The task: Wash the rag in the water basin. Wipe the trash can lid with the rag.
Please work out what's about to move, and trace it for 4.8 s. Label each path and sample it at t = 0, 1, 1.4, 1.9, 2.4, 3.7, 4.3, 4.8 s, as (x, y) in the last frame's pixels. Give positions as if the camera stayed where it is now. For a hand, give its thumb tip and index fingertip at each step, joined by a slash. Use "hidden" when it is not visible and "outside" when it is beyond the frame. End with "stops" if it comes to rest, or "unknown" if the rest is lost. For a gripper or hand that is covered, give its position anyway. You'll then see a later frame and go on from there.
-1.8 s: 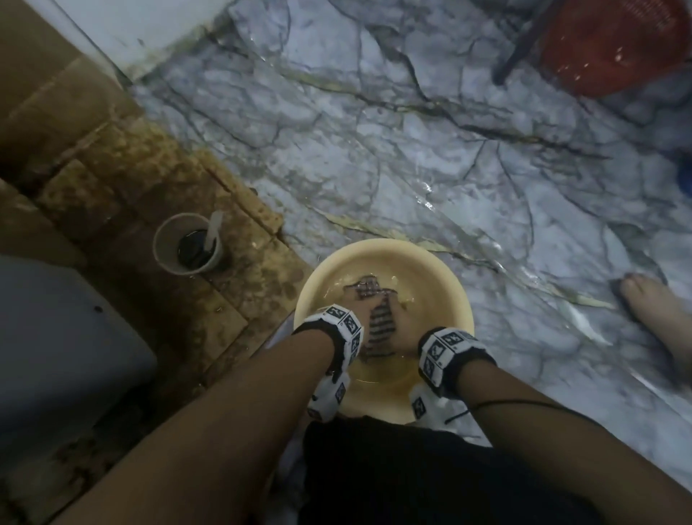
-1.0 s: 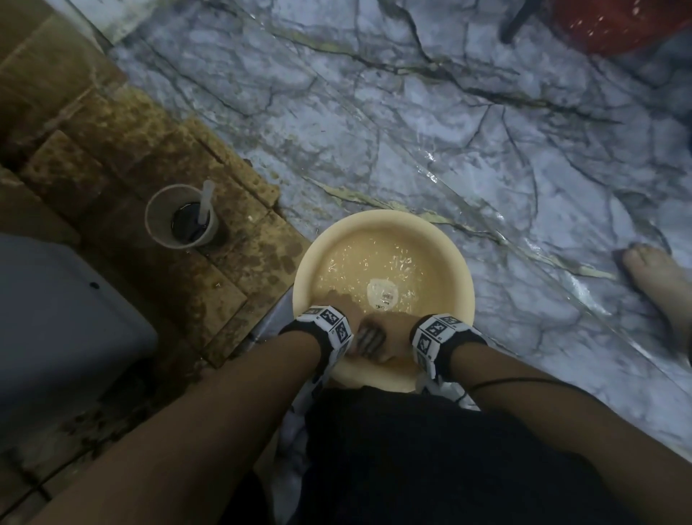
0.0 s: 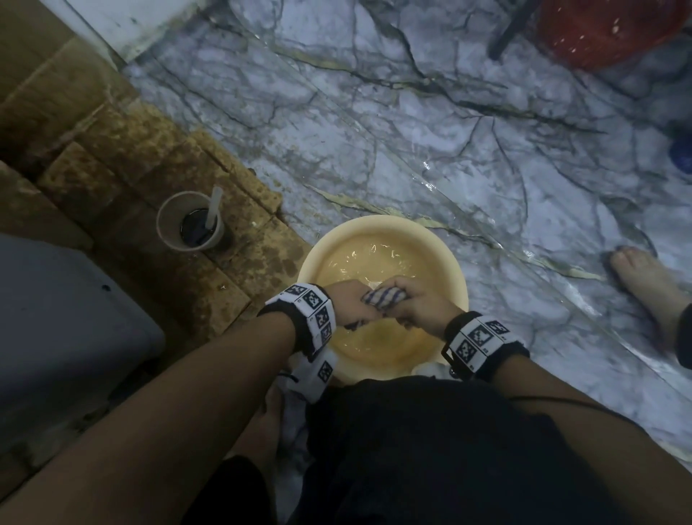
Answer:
checkered rag: (384, 297) (384, 295) (373, 291) (380, 296) hidden (385, 298) (80, 176) hidden
left hand: (377, 315)/(368, 322) (376, 263)/(371, 296) (363, 280)/(350, 259) (369, 261)/(368, 286) (372, 268)/(369, 269) (375, 269)/(363, 277) (48, 214)/outside unknown
right hand: (387, 312)/(379, 299) (384, 268)/(385, 296) (376, 261)/(363, 260) (377, 254)/(371, 285) (374, 259)/(380, 231) (380, 284)/(369, 285) (135, 188)/(48, 136) unknown

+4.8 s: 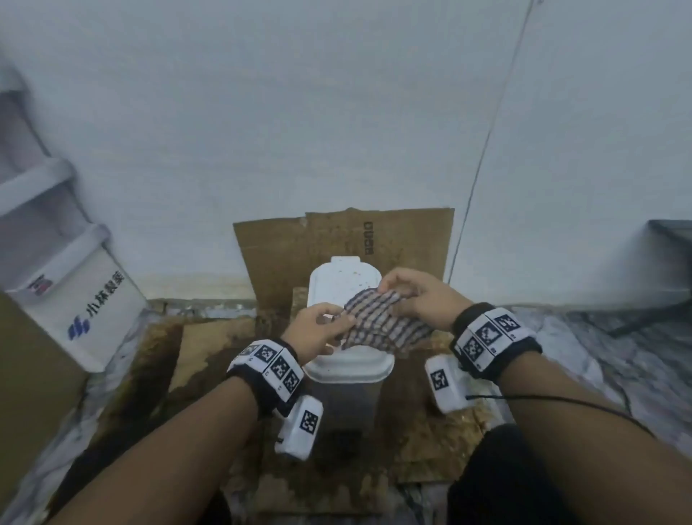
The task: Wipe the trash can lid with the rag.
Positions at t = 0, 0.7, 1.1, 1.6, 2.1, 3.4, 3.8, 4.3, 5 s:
checkered rag: (379, 320) (328, 323) (346, 304) (341, 265) (314, 283) (378, 344) (384, 327) (362, 324) (318, 263)
gray trash can with white lid: (347, 352) (347, 352) (347, 352) (347, 352) (347, 352) (347, 352) (347, 352) (328, 337) (299, 331)
left hand: (354, 317)/(349, 318) (331, 360)/(316, 325) (332, 361)/(309, 324) (330, 361)/(306, 322) (330, 362)/(308, 322) (330, 355)/(315, 327) (364, 334)/(343, 305) (339, 338)/(317, 306) (291, 339)/(277, 309)
right hand: (393, 309)/(381, 295) (330, 349)/(327, 319) (350, 320)/(346, 301) (347, 273)/(340, 259) (322, 291)/(306, 282) (398, 360)/(386, 356) (383, 330)/(375, 324) (361, 330)/(357, 333) (318, 268)/(316, 264)

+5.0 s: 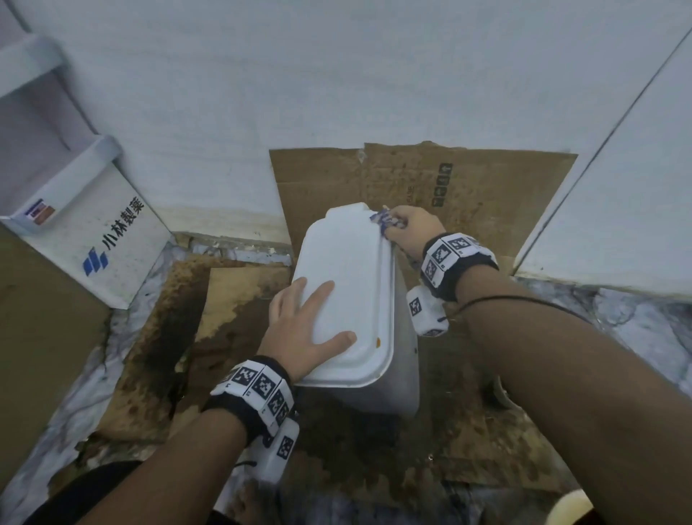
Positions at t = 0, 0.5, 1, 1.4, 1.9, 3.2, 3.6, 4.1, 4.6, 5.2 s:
checkered rag: (386, 220) (371, 207) (381, 246) (387, 313) (380, 364) (403, 374) (393, 333) (386, 374) (398, 346) (397, 254)
left hand: (351, 332)/(330, 282) (336, 332)/(319, 282) (342, 331)/(323, 282) (354, 331)/(329, 283) (359, 330)/(334, 283) (352, 327)/(327, 282) (338, 329)/(316, 283) (347, 328)/(324, 284) (344, 327)/(321, 282) (342, 332)/(319, 281)
right hand: (387, 228)/(382, 220) (375, 205)/(371, 214) (379, 265)/(371, 249) (379, 323)/(374, 316) (381, 387)/(369, 377) (396, 359)/(394, 340) (383, 325)/(378, 306) (365, 383)/(389, 346) (388, 340)/(385, 318) (386, 246)/(383, 226)

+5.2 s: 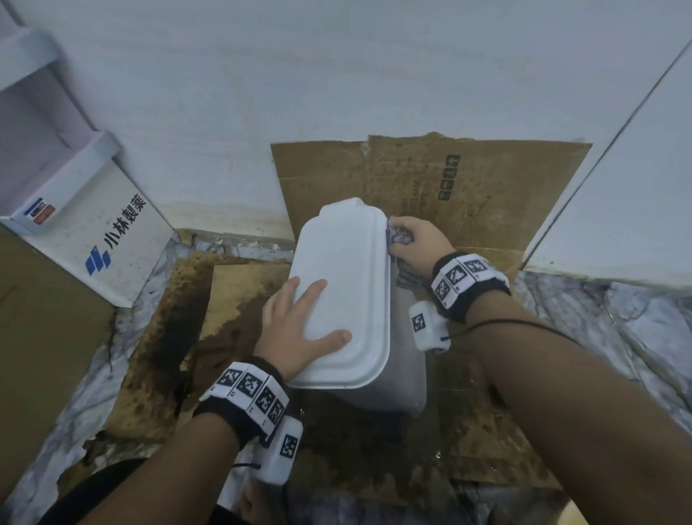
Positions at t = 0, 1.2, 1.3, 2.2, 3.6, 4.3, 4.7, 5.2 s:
checkered rag: (403, 251) (476, 353) (491, 372) hidden (389, 429) (368, 399) (398, 385) (345, 346)
gray trash can with white lid: (351, 305) (413, 335) (428, 340) stops
left hand: (347, 333)/(323, 280) (441, 343)/(402, 287) (451, 349)/(416, 288) (435, 340)/(422, 292) (361, 382)/(384, 335) (356, 375)/(376, 336) (377, 347)/(371, 342) (356, 351)/(343, 318)
right hand: (392, 243)/(388, 221) (473, 365)/(464, 333) (483, 383)/(479, 352) (392, 406)/(380, 378) (384, 424)/(381, 387) (381, 405)/(357, 382) (407, 352)/(400, 329) (428, 334)/(413, 312)

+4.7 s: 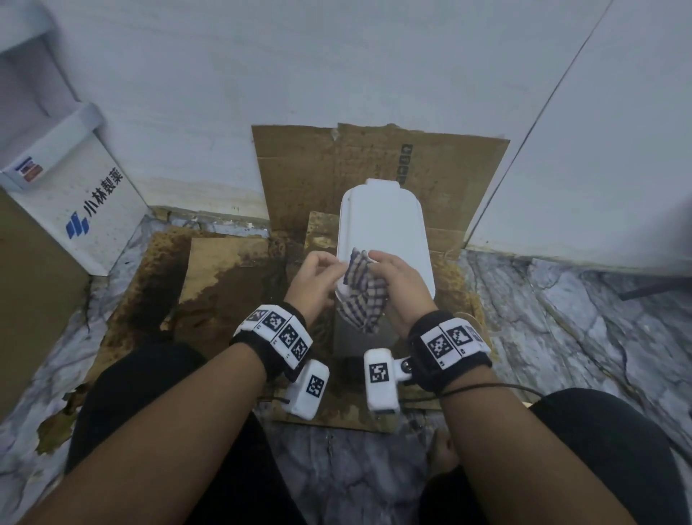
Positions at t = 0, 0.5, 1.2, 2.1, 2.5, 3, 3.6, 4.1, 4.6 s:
checkered rag: (361, 292) (320, 274) (373, 280) (424, 269) (421, 253) (415, 213) (412, 194) (408, 205) (411, 252)
gray trash can with white lid: (383, 267) (383, 267) (404, 266) (434, 263) (443, 261) (434, 261) (432, 252) (433, 252) (437, 255)
left hand: (346, 264)/(341, 264) (329, 276)/(318, 255) (362, 271)/(364, 257) (424, 267)/(429, 244) (430, 250)/(428, 227) (425, 210)/(419, 189) (415, 185)/(427, 181) (419, 198)/(412, 192) (426, 242)/(420, 227)
right hand: (368, 264)/(363, 255) (383, 259)/(372, 244) (431, 270)/(432, 255) (456, 260)/(453, 249) (458, 262)/(455, 246) (450, 263)/(452, 243) (450, 260)/(448, 242) (454, 259)/(452, 243) (457, 258)/(456, 243)

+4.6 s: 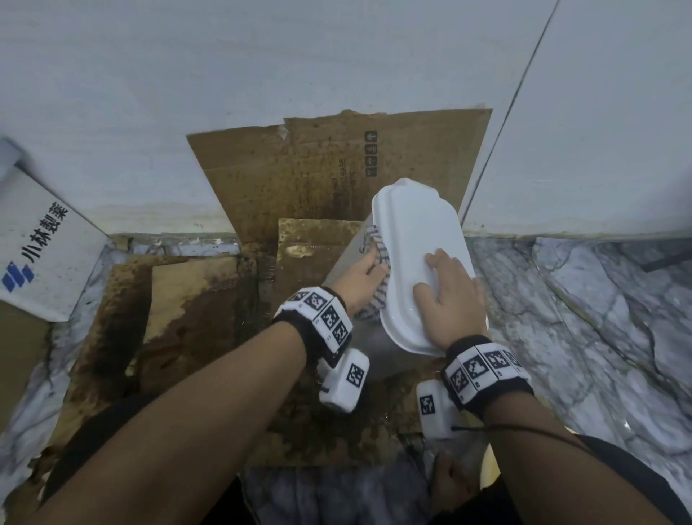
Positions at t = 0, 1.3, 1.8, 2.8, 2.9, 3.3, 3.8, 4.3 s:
checkered rag: (374, 273) (371, 289) (342, 218) (377, 304) (385, 317) (355, 353) (345, 317) (381, 307)
gray trash can with white lid: (402, 277) (382, 289) (368, 283) (395, 281) (398, 280) (403, 285) (398, 285) (389, 286)
left hand: (388, 261)/(383, 240) (371, 292)/(373, 255) (347, 221)/(348, 191) (380, 294)/(366, 268) (386, 312)/(370, 285) (335, 336)/(322, 331) (341, 308)/(347, 299) (377, 302)/(374, 279)
right hand: (423, 284)/(426, 257) (408, 289)/(411, 264) (401, 290)/(400, 264) (436, 292)/(413, 263) (422, 283)/(414, 262) (406, 275)/(421, 259) (416, 278)/(431, 258) (417, 276)/(432, 257)

